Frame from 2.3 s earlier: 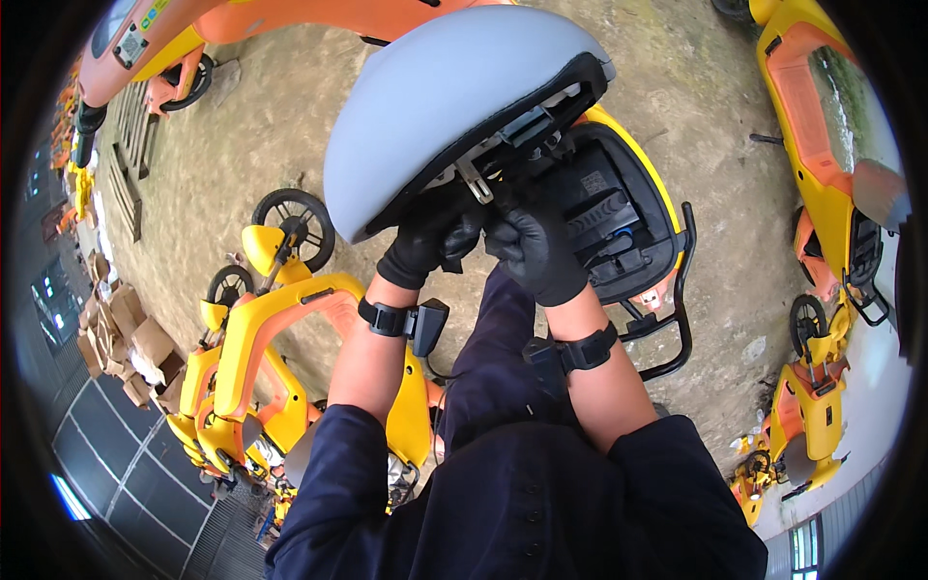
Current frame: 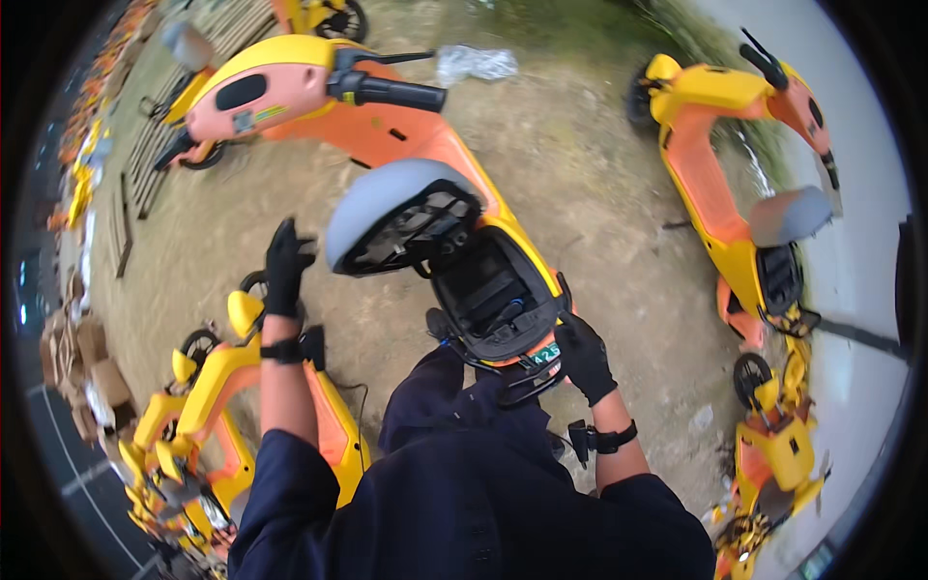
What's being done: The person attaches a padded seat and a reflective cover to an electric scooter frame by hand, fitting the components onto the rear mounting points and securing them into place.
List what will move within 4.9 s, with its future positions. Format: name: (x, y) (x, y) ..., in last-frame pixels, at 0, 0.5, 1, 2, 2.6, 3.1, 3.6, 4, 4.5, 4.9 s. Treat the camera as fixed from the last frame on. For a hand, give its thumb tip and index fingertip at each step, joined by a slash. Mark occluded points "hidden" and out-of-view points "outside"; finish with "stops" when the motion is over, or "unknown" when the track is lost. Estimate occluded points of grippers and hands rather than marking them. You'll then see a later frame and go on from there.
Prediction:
light blue-grey padded scooter seat: (403, 217) (403, 217) (403, 217) (404, 215) (393, 223) (398, 219) (391, 211) (397, 197) (399, 205) (408, 200)
left hand: (299, 236)/(299, 233) (332, 290)/(340, 287) (367, 454)/(384, 466) (342, 362)/(316, 338) (352, 279)/(343, 251) (366, 279)/(351, 244) (376, 202)/(366, 186) (378, 202)/(365, 184) (389, 236)/(349, 178) (387, 239)/(361, 184)
right hand: (558, 331)/(559, 315) (565, 374)/(569, 357) (532, 408)/(535, 398) (480, 168)/(453, 185) (468, 170)/(469, 195) (476, 173)/(463, 200) (464, 168)/(473, 203) (466, 188)/(454, 221) (457, 205)/(471, 181) (465, 233)/(479, 233)

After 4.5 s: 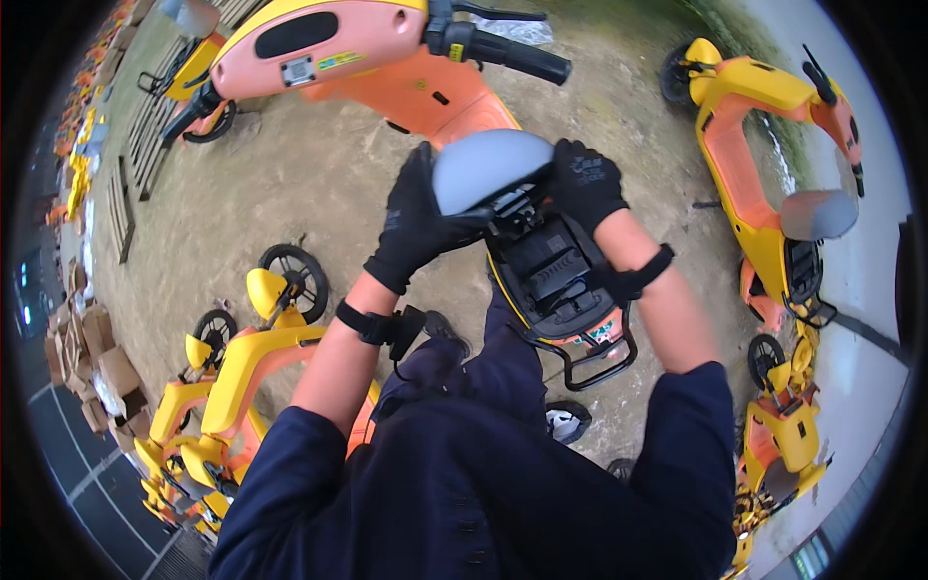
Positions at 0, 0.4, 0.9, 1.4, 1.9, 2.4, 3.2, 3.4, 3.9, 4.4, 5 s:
light blue-grey padded scooter seat: (493, 174) (494, 168) (494, 171) (480, 210) stops
silver reflective seat cover: (357, 499) (357, 499) (357, 499) (357, 499) (357, 499) (357, 499) (354, 530) (365, 530) (406, 575) (412, 577) (364, 579)
left hand: (485, 208)/(443, 139) (476, 210)/(446, 146) (467, 165)/(447, 146) (368, 260)/(388, 268) (391, 478)/(418, 481) (475, 545)/(489, 544) (367, 557)/(363, 561) (390, 561)/(380, 557) outside outside outside
right hand: (548, 179)/(563, 154) (553, 208)/(565, 209) (531, 128)/(520, 124) (577, 154)/(574, 166) (462, 382)/(455, 370) (382, 496)/(380, 474) (350, 546)/(340, 543) (352, 542)/(341, 537) outside outside outside

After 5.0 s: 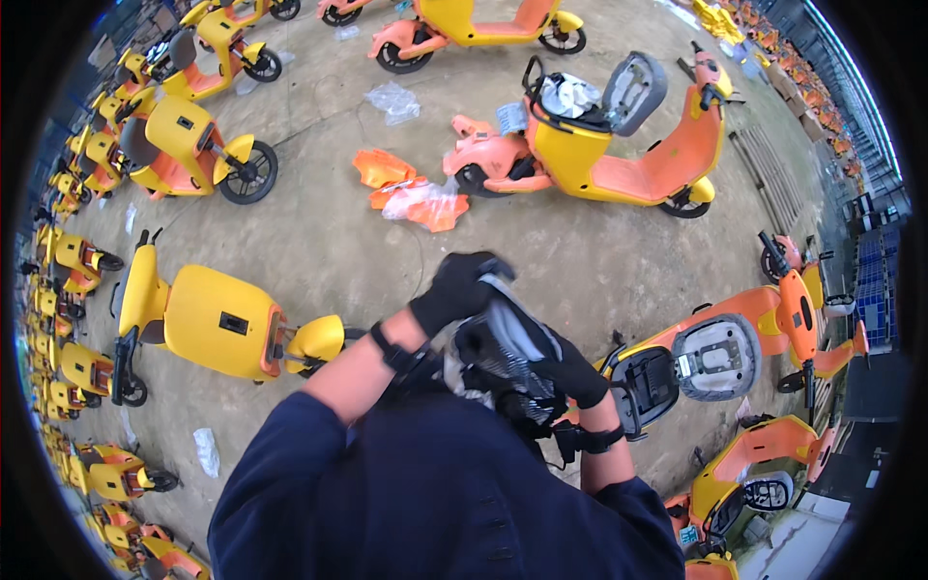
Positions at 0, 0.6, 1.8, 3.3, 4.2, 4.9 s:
silver reflective seat cover: (508, 348) (556, 301) (562, 269) (496, 298) (473, 286) (460, 239)
orange plastic panel with oval cutout: (397, 188) (397, 188) (397, 188) (398, 181) (375, 187) (405, 186)
left hand: (492, 289)/(508, 275) (553, 251)/(554, 199) (557, 209)/(556, 217) (395, 180)/(396, 187) (364, 197)/(367, 197) (445, 209)/(463, 211)
right hand: (534, 369)/(524, 328) (598, 322)/(589, 322) (592, 288)/(590, 273) (526, 307)/(525, 293) (493, 275)/(490, 284) (500, 259)/(494, 265)

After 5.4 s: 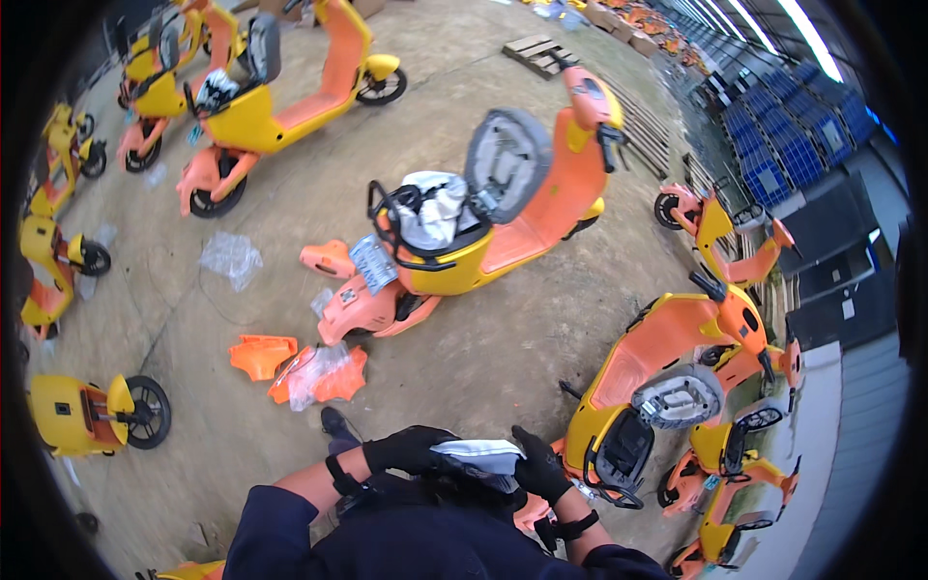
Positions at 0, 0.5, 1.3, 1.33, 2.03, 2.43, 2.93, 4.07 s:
silver reflective seat cover: (478, 463) (555, 476) (605, 413) (607, 411) (613, 382) (622, 365) (625, 373) (635, 366)
left hand: (451, 464)/(462, 444) (579, 428)/(549, 436) (626, 384)/(614, 382) (626, 380)/(621, 380) (608, 349)/(595, 344) (625, 316)/(623, 321) (619, 317)/(615, 329) (617, 327)/(619, 332)
right hand: (514, 455)/(517, 432) (585, 492)/(578, 476) (627, 395)/(632, 375) (634, 392)/(636, 374) (638, 399)/(649, 386) (654, 376)/(641, 381) (670, 396)/(655, 397) (647, 418)/(640, 417)

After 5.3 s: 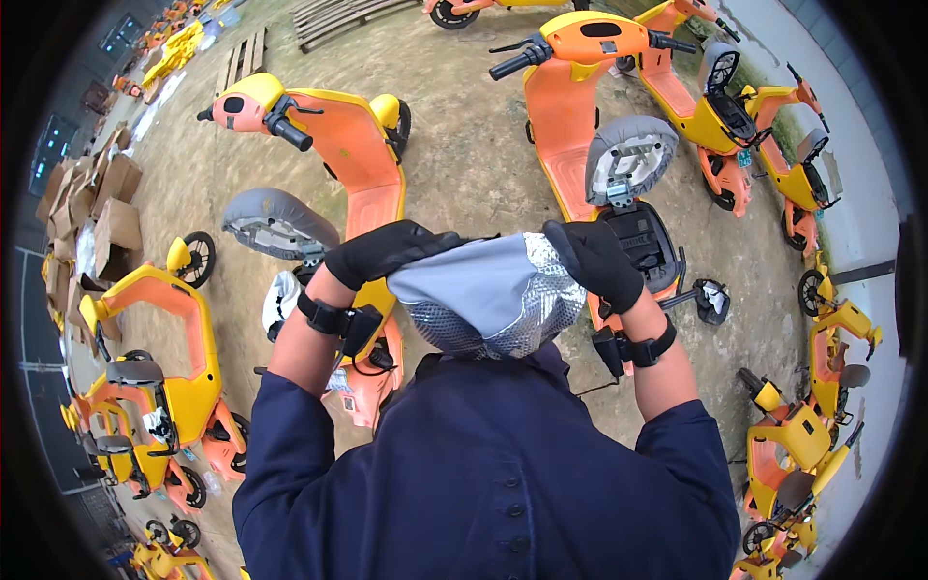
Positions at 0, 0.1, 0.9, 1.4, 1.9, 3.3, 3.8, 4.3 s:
silver reflective seat cover: (489, 293) (486, 292) (548, 266) (499, 257) (485, 211) (532, 242) (524, 214) (538, 275)
left hand: (436, 253)/(461, 240) (429, 249)/(448, 242) (487, 207)/(482, 210) (436, 150)/(444, 157) (393, 137)/(410, 143) (474, 183)/(476, 185) (451, 194)/(440, 200) (517, 227)/(525, 215)
right hand: (535, 242)/(551, 255) (544, 236)/(561, 257) (644, 219)/(641, 196) (590, 237)/(581, 227) (560, 248)/(548, 233) (630, 227)/(609, 216) (586, 234)/(594, 232) (576, 275)/(581, 254)

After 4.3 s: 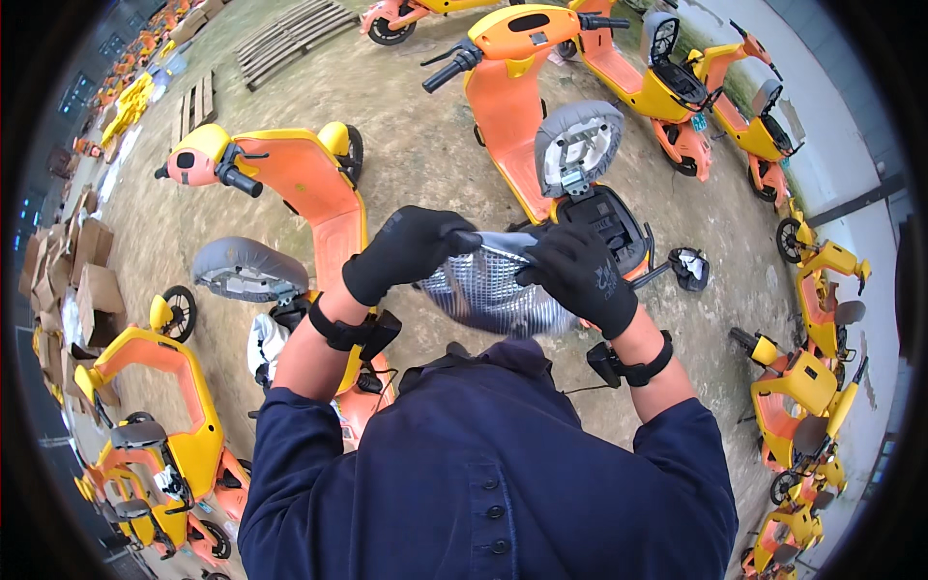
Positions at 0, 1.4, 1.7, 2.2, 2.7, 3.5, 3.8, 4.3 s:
silver reflective seat cover: (493, 284) (484, 289) (487, 305) (473, 303) (539, 295) (600, 243) (631, 219) (570, 187)
left hand: (465, 240)/(471, 226) (479, 276)/(489, 263) (476, 268)/(494, 251) (364, 231)/(391, 237) (470, 227)/(491, 212) (522, 169)/(524, 173) (506, 170)/(514, 170) (466, 143)/(481, 138)
right hand: (531, 277)/(531, 256) (560, 276)/(560, 228) (529, 285)/(514, 257) (576, 275)/(548, 271) (590, 257)/(569, 239) (669, 249)/(648, 238) (724, 171)/(684, 150) (663, 158)/(638, 147)

